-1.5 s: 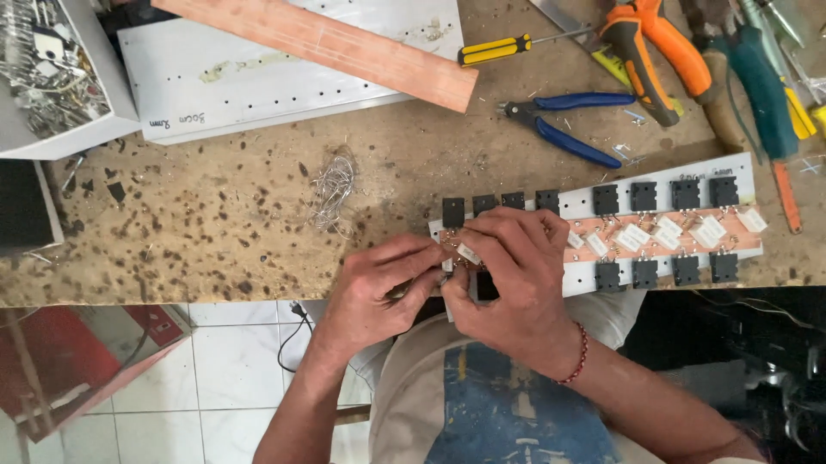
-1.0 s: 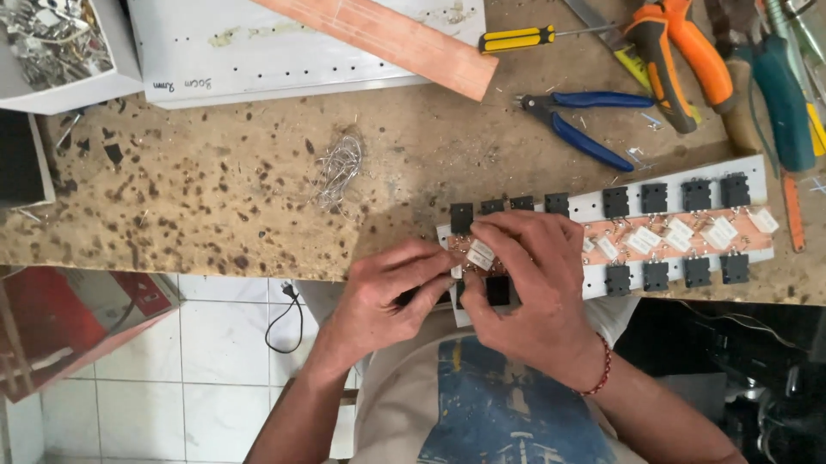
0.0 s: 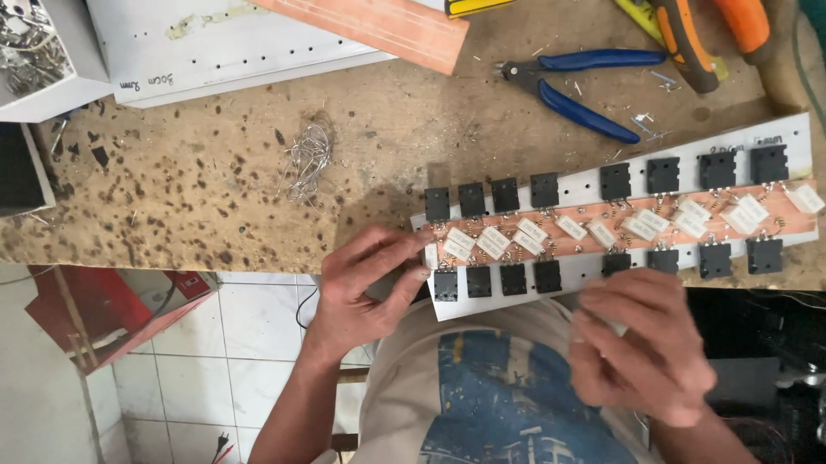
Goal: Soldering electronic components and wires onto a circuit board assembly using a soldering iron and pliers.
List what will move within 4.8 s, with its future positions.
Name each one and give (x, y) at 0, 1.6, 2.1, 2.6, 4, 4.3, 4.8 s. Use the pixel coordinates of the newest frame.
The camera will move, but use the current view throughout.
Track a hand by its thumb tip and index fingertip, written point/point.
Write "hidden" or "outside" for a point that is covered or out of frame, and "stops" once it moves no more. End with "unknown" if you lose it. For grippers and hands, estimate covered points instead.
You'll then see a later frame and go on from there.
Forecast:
tangled solder wire: (310, 157) (279, 201) (417, 292) (434, 314) (422, 326) (413, 341) (404, 334)
orange-handled soldering iron: hidden hidden (548, 242) (583, 239) (559, 275) (550, 270) (682, 246)
left hand: (428, 271)/(425, 239) (273, 217)/(227, 184) (410, 306)/(364, 274) (431, 334)/(410, 305) (366, 340)/(379, 282) (407, 353)/(356, 291) (378, 328)/(357, 300)

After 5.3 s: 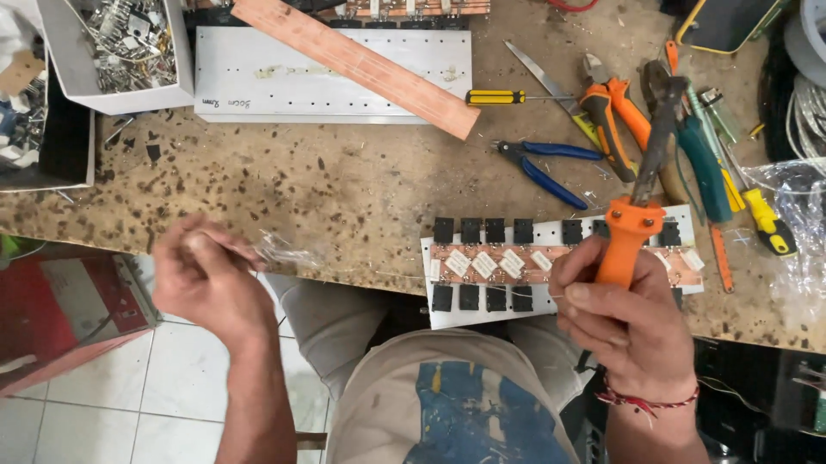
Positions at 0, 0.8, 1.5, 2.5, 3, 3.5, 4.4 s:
tangled solder wire: (284, 253) (178, 195) (183, 196) (180, 186) (175, 203) (182, 218) (168, 218)
orange-handled soldering iron: (635, 217) (629, 203) (623, 189) (546, 233) (572, 326) (567, 340) (559, 333)
left hand: (196, 234)/(200, 217) (70, 217)/(80, 195) (492, 280)/(519, 281) (358, 302)/(374, 293) (358, 365)/(351, 364) (345, 379)/(340, 377) (348, 365)/(341, 369)
right hand: (573, 289)/(567, 279) outside (559, 287)/(555, 271) (499, 291)/(496, 277) (592, 357)/(593, 314) (587, 374)/(593, 332) (578, 375)/(584, 329)

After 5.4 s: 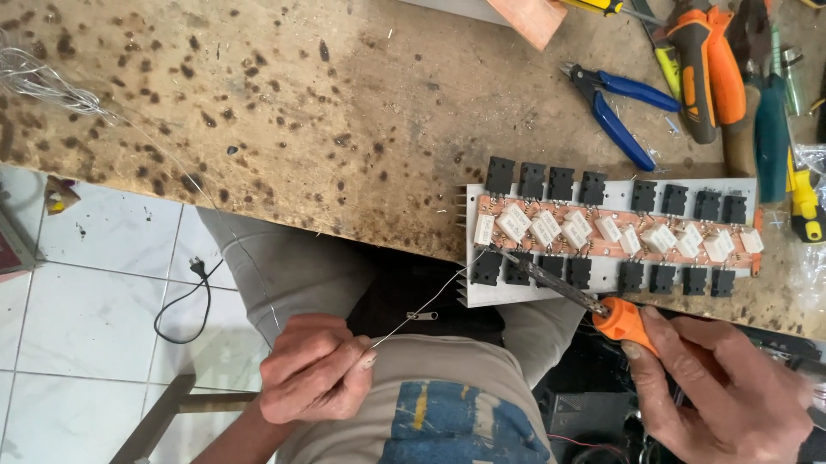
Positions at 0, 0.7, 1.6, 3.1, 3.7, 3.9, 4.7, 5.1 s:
tangled solder wire: (49, 82) (48, 81) (44, 79) (45, 78) (54, 80) (59, 79) (110, 66) (150, 62)
left hand: (369, 344)/(357, 348) (376, 331)/(366, 335) (381, 330)/(375, 329) (389, 327)/(381, 330) (398, 316)/(388, 320) (400, 318)/(387, 321) (448, 347)/(446, 349) (465, 350)/(460, 354)
right hand: (636, 365)/(650, 316) (633, 364)/(649, 320) (628, 365)/(653, 320) (636, 359)/(655, 322) (631, 355)/(648, 319) (630, 351)/(647, 315) (635, 385)/(632, 346) (625, 371)/(634, 304)

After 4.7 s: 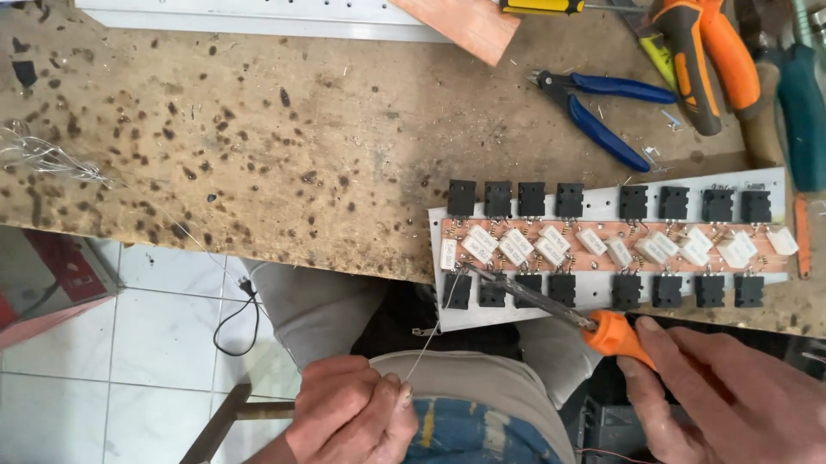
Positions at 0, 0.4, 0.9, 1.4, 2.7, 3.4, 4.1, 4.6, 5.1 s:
tangled solder wire: (52, 157) (72, 153) (80, 153) (80, 153) (80, 153) (79, 152) (79, 153) (136, 137) hidden
orange-handled soldering iron: (608, 333) (599, 329) (589, 327) (594, 325) (584, 326) (591, 327) (687, 317) hidden hidden
left hand: (400, 377)/(399, 378) (414, 381)/(413, 383) (420, 379)/(415, 385) (422, 380)/(422, 383) (426, 371)/(421, 374) (424, 364)/(420, 371) (298, 298)/(304, 303) (254, 98)/(265, 74) (360, 103)/(344, 72)
right hand: (640, 409)/(624, 368) (630, 392)/(632, 319) (629, 401)/(623, 327) (626, 390)/(626, 319) (618, 399)/(613, 334) (619, 383)/(623, 325) (695, 350)/(716, 310) unknown

